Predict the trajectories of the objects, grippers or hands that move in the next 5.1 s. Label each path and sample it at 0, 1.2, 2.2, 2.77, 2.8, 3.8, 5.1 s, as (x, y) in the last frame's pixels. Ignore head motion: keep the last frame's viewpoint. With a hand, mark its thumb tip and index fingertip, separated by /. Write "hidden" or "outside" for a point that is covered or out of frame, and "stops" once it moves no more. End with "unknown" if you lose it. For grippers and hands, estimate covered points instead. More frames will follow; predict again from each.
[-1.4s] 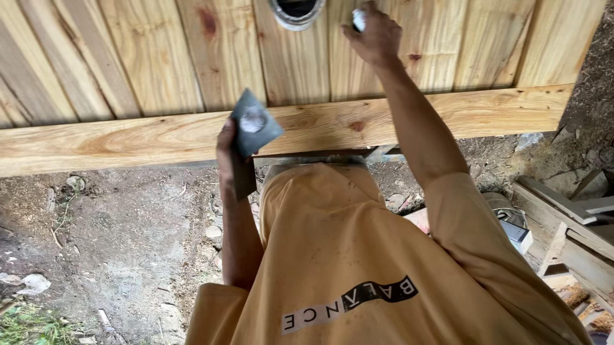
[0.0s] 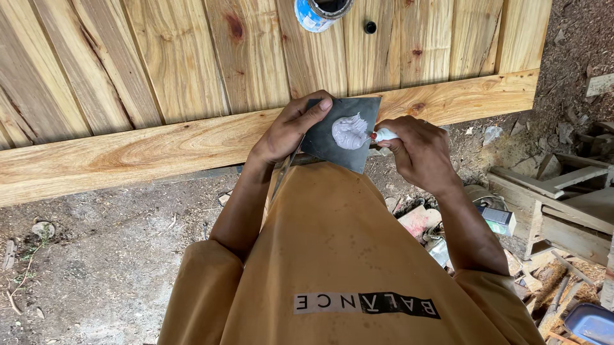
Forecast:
dark metal scraper with putty blob: (343, 132) (283, 92) (289, 92) (265, 74) (261, 70) (298, 75) (313, 93)
plain dark metal scraper: (282, 176) (270, 159) (311, 168) (309, 169) (305, 171) (303, 164) (353, 116)
small white hardener tube: (386, 135) (338, 65) stops
left hand: (328, 103)/(337, 113) (248, 86)/(273, 99) (274, 142)/(283, 96) (241, 118)/(258, 71) (240, 116)/(253, 68) (258, 132)/(288, 75) (295, 107)/(304, 77)
right hand: (386, 137)/(381, 125) (336, 126)/(344, 97) (324, 162)/(312, 135) (325, 164)/(320, 133) (322, 166)/(317, 136) (324, 156)/(312, 127) (368, 112)/(368, 82)

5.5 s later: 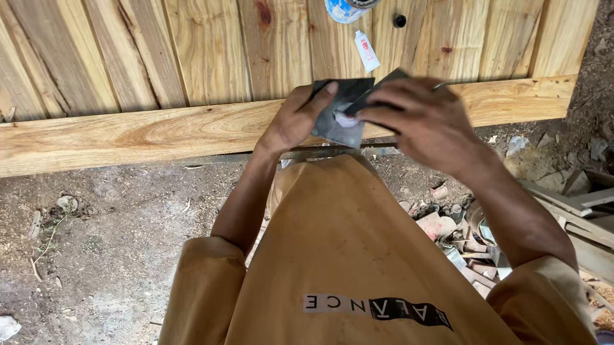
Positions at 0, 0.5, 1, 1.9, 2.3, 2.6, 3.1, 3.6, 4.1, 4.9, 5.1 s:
dark metal scraper with putty blob: (340, 111) (347, 113) (370, 111) (362, 88) (352, 87) (360, 86) (351, 106) (297, 91) (276, 128) (329, 115) (341, 111)
plain dark metal scraper: (382, 94) (402, 107) (416, 120) (399, 102) (396, 91) (402, 117) (440, 93) (365, 125) (350, 116) (370, 111) (379, 108)
left hand: (334, 83)/(345, 92) (337, 84)/(345, 94) (337, 94)/(359, 84) (358, 67)/(364, 91) (340, 59)/(347, 78) (340, 71)/(358, 62) (327, 84)/(346, 70) (265, 83)/(283, 77) (261, 116)/(270, 116) (323, 99)/(330, 108) (334, 97)/(341, 106)
right hand: (391, 117)/(358, 111) (409, 129)/(379, 115) (403, 142)/(395, 132) (401, 120)/(379, 107) (395, 110)/(375, 103) (392, 134)/(396, 123) (442, 107)/(434, 101) (369, 100)/(373, 114) (352, 134)/(338, 119) (380, 141)/(355, 126) (391, 136)/(366, 123)

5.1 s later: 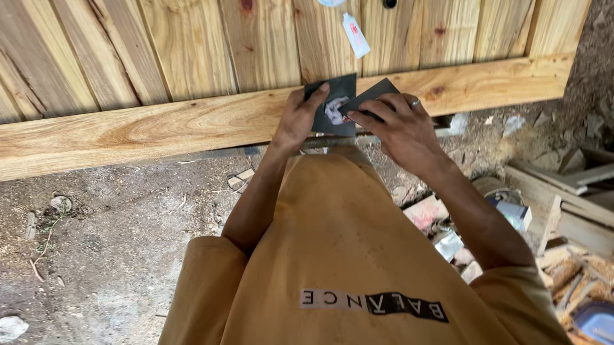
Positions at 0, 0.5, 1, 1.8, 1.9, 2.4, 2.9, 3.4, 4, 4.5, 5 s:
dark metal scraper with putty blob: (332, 105) (357, 90) (345, 87) (341, 119) (338, 111) (344, 102) (382, 100) (384, 91) (390, 95) (367, 98) (382, 100)
plain dark metal scraper: (370, 102) (398, 121) (419, 86) (412, 109) (388, 114) (397, 112) (453, 123) (449, 98) (408, 124) (441, 102) (422, 114)
left hand: (323, 90)/(331, 99) (340, 82)/(362, 69) (315, 84)/(329, 53) (339, 94)/(353, 92) (332, 89)/(346, 87) (342, 87)/(352, 90) (363, 72)/(382, 70) (341, 79)/(364, 45) (385, 82)/(394, 63) (363, 64)/(360, 84) (380, 67)/(384, 78)
right hand: (383, 131)/(356, 117) (404, 148)/(386, 137) (425, 126)/(416, 97) (400, 132)/(369, 132) (402, 130)/(374, 126) (405, 141)/(381, 129) (443, 143)/(420, 123) (450, 128)/(450, 96) (411, 148)/(395, 121) (421, 131)/(402, 114) (436, 134)/(415, 109)

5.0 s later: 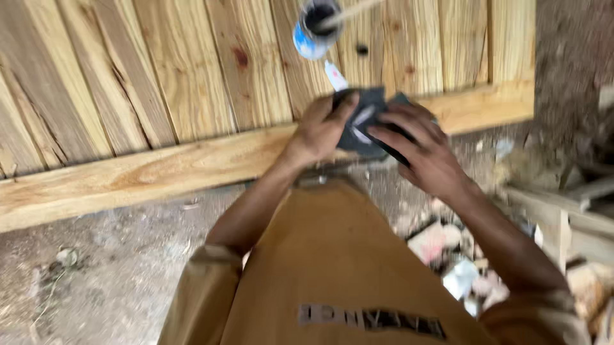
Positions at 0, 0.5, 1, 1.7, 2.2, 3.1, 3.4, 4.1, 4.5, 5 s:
dark metal scraper with putty blob: (358, 120) (366, 102) (369, 104) (349, 103) (367, 100) (370, 110) (363, 114) (361, 103) (371, 118) (374, 134)
plain dark metal scraper: (391, 127) (416, 110) (408, 114) (408, 103) (432, 103) (407, 119) (393, 128) (402, 107) (419, 128) (412, 139)
left hand: (351, 92)/(358, 102) (341, 91)/(361, 79) (373, 110)/(382, 80) (347, 81)/(350, 85) (349, 71)/(367, 69) (374, 115)/(382, 85) (359, 103)/(366, 98) (357, 91)/(371, 95) (348, 111)/(365, 96) (380, 137)/(388, 106)
right hand: (407, 143)/(382, 121) (415, 126)/(407, 114) (417, 129)/(418, 90) (404, 138)/(382, 118) (424, 114)/(408, 96) (413, 139)/(414, 103) (387, 149)/(373, 136) (415, 141)/(389, 120) (405, 152)/(404, 143) (419, 154)/(423, 124)

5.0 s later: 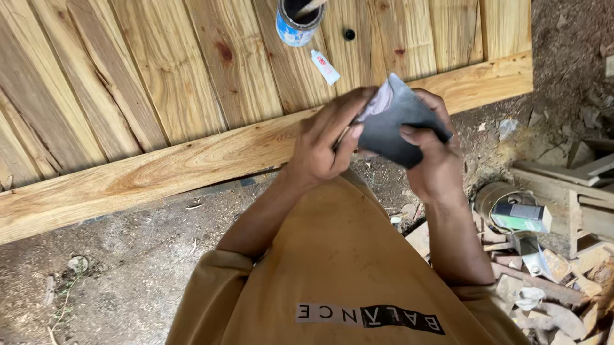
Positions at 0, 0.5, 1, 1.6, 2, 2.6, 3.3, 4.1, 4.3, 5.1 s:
dark metal scraper with putty blob: (355, 119) (364, 130) (461, 150) (568, 167) outside outside outside outside outside (533, 68)
plain dark metal scraper: (398, 123) (403, 138) (523, 180) (609, 172) outside outside outside outside outside (567, 91)
left hand: (361, 121)/(367, 89) (357, 105)/(362, 108) (445, 140)/(457, 130) (556, 152)/(557, 135) outside outside outside outside outside (535, 47)/(530, 57)
right hand: (407, 137)/(407, 106) (402, 148)/(399, 137) (501, 191)/(513, 181) outside outside outside outside outside outside (577, 108)/(563, 101)

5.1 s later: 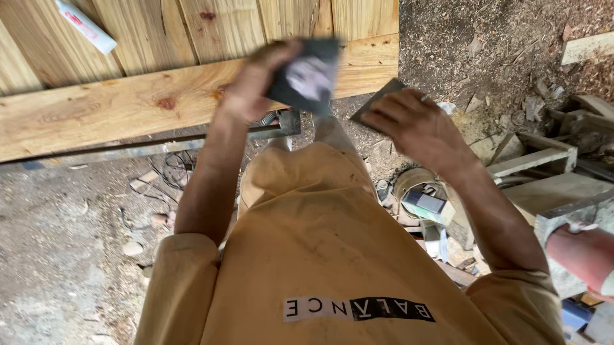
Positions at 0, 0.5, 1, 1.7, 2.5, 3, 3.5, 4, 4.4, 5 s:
dark metal scraper with putty blob: (305, 75) (253, 132) (258, 120) (271, 117) (291, 113) (285, 123) (284, 114) (269, 126) (279, 123) (285, 125)
plain dark metal scraper: (380, 105) (353, 61) (361, 62) (386, 53) (398, 54) (424, 47) (369, 35) (390, 50) (382, 55) (376, 48)
left hand: (294, 47)/(310, 56) (232, 116)/(243, 111) (238, 101)/(249, 101) (253, 99)/(261, 97) (277, 96)/(284, 94) (268, 108)/(275, 106) (268, 99)/(276, 99) (250, 112)/(259, 111) (262, 108)/(268, 107) (271, 108)/(279, 109)
right hand: (390, 128)/(371, 118) (361, 76)/(350, 56) (363, 83)/(353, 58) (391, 67)/(386, 40) (394, 76)/(389, 50) (426, 39)/(427, 34) (376, 46)/(371, 39) (390, 56)/(383, 47) (386, 58)/(383, 52) (385, 57)/(381, 42)

